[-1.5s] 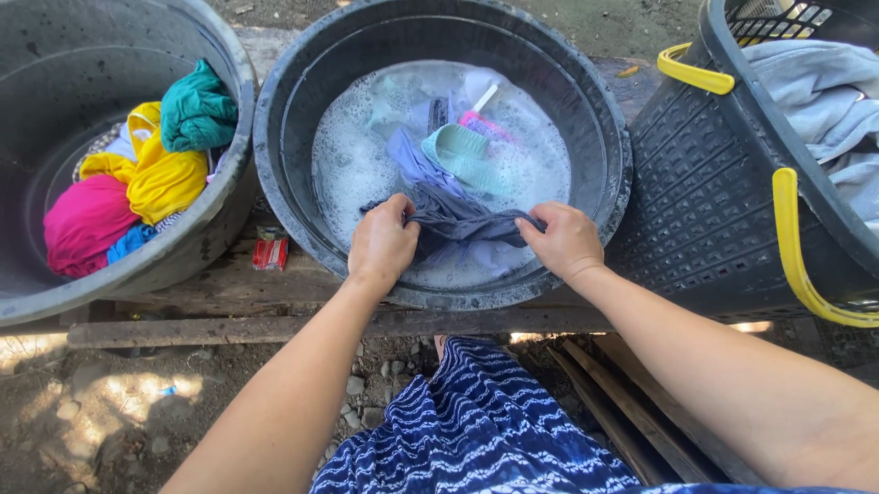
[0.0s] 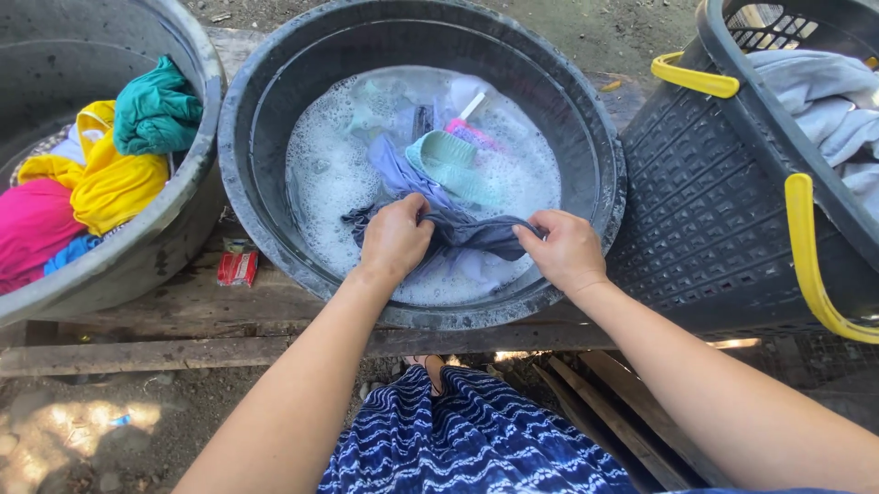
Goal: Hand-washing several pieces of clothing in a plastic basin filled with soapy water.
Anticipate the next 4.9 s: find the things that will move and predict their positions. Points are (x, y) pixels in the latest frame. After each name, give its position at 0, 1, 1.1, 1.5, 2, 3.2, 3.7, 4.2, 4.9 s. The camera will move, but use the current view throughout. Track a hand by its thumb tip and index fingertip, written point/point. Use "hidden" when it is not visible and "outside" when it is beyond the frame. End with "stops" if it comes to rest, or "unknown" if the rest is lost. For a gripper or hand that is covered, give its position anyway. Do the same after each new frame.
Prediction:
dark gray garment: (464, 232) (449, 238) (450, 235) (452, 239) (443, 243) (432, 226) (412, 139) (390, 1) (404, 169)
left hand: (427, 223)/(422, 213) (438, 268)/(423, 254) (429, 272)/(422, 246) (449, 288)/(428, 252) (448, 294)/(428, 267) (439, 139)/(436, 155) (438, 25)/(434, 18) unknown
right hand: (516, 231)/(528, 231) (520, 229)/(530, 229) (524, 226)/(533, 225) (527, 226)/(538, 223) (529, 229)/(537, 225) (440, 150)/(444, 162) (418, 199)/(403, 181) outside (467, 227)/(471, 166)

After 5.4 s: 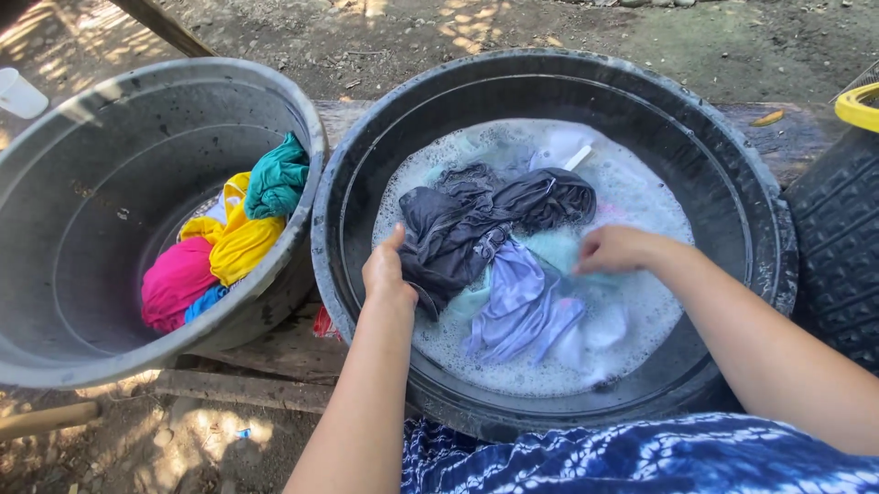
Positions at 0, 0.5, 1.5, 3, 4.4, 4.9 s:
dark gray garment: (474, 220) (471, 219) (485, 216) (492, 234) (496, 248) (493, 289)
white soap bar: (578, 156) (578, 156) (566, 157) (591, 152) hidden (515, 239)
left hand: (398, 227)/(405, 231) (374, 228)/(384, 228) (501, 280)/(503, 282) (516, 283)/(492, 262) (485, 220)/(504, 224) (464, 221)/(484, 221)
right hand: (578, 268)/(590, 260) (565, 191)/(574, 157) (555, 174)/(578, 144) (568, 166)/(601, 165) (504, 196)/(492, 202) (476, 200)/(467, 208)

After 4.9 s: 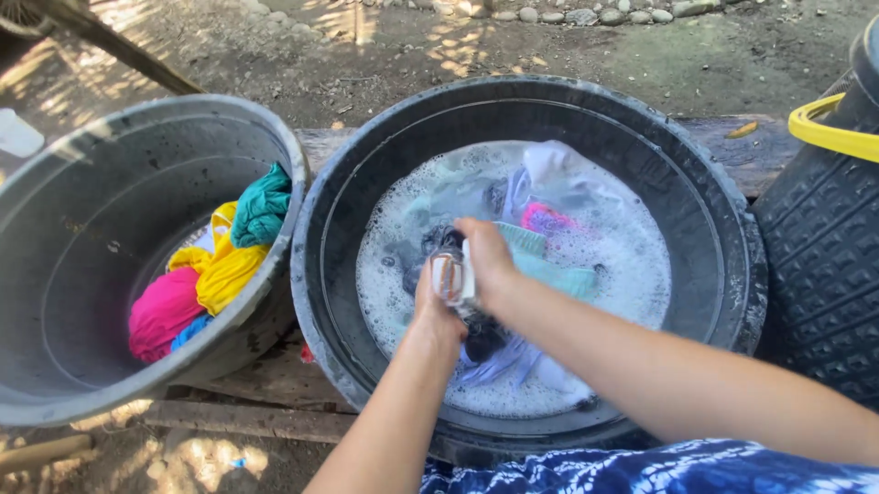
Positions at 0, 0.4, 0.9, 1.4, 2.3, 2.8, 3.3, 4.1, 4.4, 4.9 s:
dark gray garment: (470, 313) (492, 275) (476, 370) (477, 331) (474, 361) (464, 237) (476, 353) (471, 288) (437, 325) (446, 321)
white soap bar: (464, 272) (482, 303) (422, 255) (486, 223) (472, 226) (449, 236) (425, 248) hidden hidden (442, 241)
left hand: (438, 247)/(458, 246) (464, 236)/(490, 249) (422, 259)/(425, 249) (448, 234)/(457, 222) (446, 231)/(460, 230) (401, 92)/(442, 97) (418, 240)/(446, 231) (447, 210)/(470, 227) (408, 217)/(440, 220) (418, 238)/(445, 226)
right hand: (445, 227)/(437, 236) (491, 228)/(478, 232) (412, 269)/(407, 250) (462, 227)/(456, 223) (468, 219)/(466, 212) (488, 270)/(467, 277) (411, 248)/(430, 221) (492, 210)/(466, 218) (394, 242)/(403, 217) (422, 247)/(424, 237)

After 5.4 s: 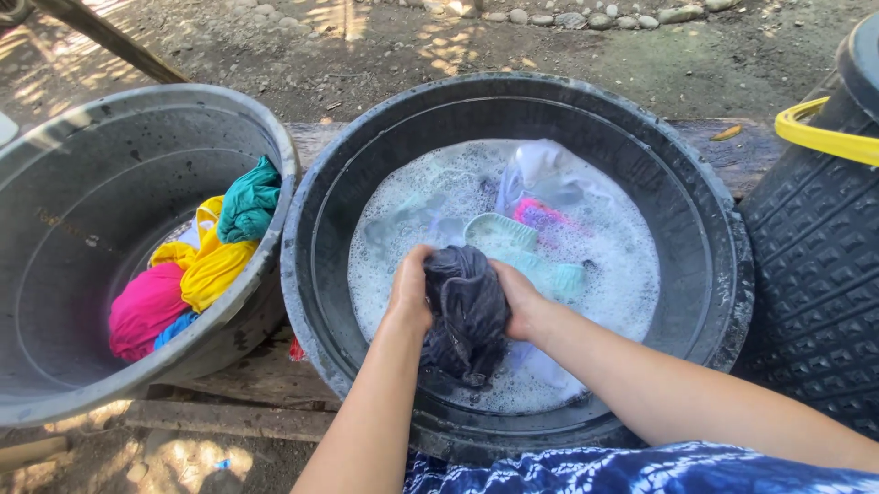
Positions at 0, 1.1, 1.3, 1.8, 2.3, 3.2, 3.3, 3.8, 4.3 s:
dark gray garment: (464, 310) (462, 321) (458, 270) (476, 291) (464, 285) (443, 288) (431, 291) (460, 278) (482, 281)
white soap bar: hidden (511, 311) (508, 240) (418, 302) hidden hidden hidden hidden hidden
left hand: (438, 241)/(451, 249) (446, 260)/(449, 257) (419, 242)/(431, 244) (405, 265)/(446, 248) (422, 243)/(453, 251) (392, 224)/(425, 221) (403, 239)/(429, 229) (380, 208)/(386, 204) (463, 273)/(433, 227)
right hand: (477, 256)/(454, 269) (461, 273)/(461, 267) (469, 203)/(477, 187) (390, 326)/(389, 294) (464, 213)/(484, 215) (421, 256)/(399, 223) (396, 285)/(386, 264) (483, 220)/(499, 214) (490, 224)/(491, 227)

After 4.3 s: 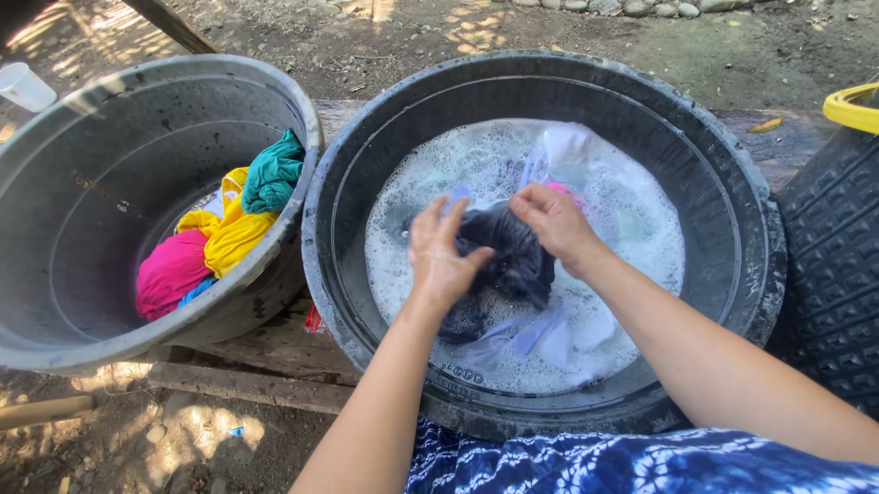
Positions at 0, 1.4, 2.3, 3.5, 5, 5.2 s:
dark gray garment: (501, 263) (484, 281) (489, 274) (464, 251) (458, 237) (476, 312)
left hand: (482, 255)/(455, 207) (506, 235)/(478, 220) (424, 242)/(428, 233) (399, 188)/(405, 158) (400, 178)/(409, 177) (424, 223)/(441, 224)
right hand: (513, 206)/(513, 210) (478, 187)/(474, 206) (414, 262)/(421, 261) (488, 269)/(482, 237) (514, 238)/(501, 214) (420, 265)/(430, 247)

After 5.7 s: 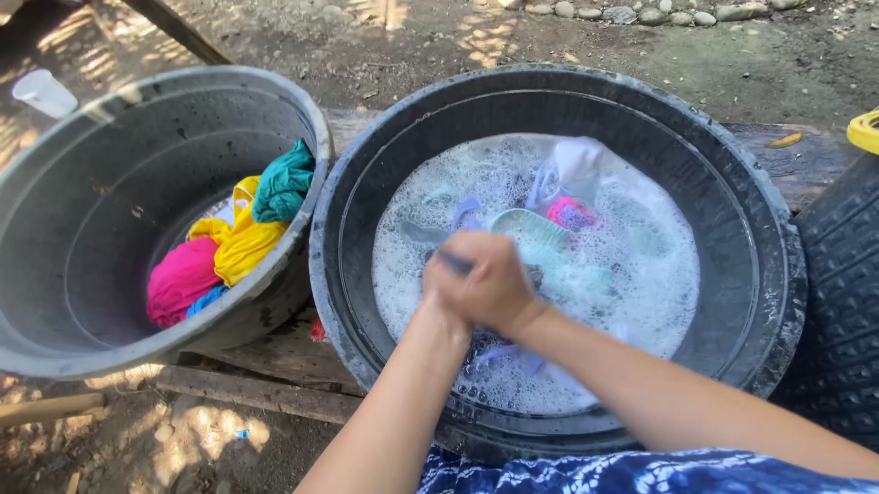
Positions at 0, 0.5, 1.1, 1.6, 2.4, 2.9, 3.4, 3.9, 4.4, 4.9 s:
dark gray garment: (474, 309) (485, 255) (510, 320) (506, 293) (490, 277) (515, 314) (526, 290) (515, 293) (515, 323) (528, 303)
left hand: (453, 238)/(462, 243) (398, 187)/(423, 195) (461, 230)/(471, 235) (514, 273)/(484, 233) (415, 191)/(431, 196) (463, 218)/(483, 223) (508, 207)/(515, 217) (506, 198)/(498, 215) (465, 216)/(493, 223) (477, 230)/(487, 237)
right hand: (443, 259)/(461, 258) (536, 262)/(522, 239) (447, 233)/(463, 241) (491, 192)/(506, 192) (534, 270)/(521, 230) (473, 226)/(474, 226) (528, 215)/(536, 213) (545, 216)/(521, 185) (453, 217)/(452, 228) (451, 249)/(477, 254)

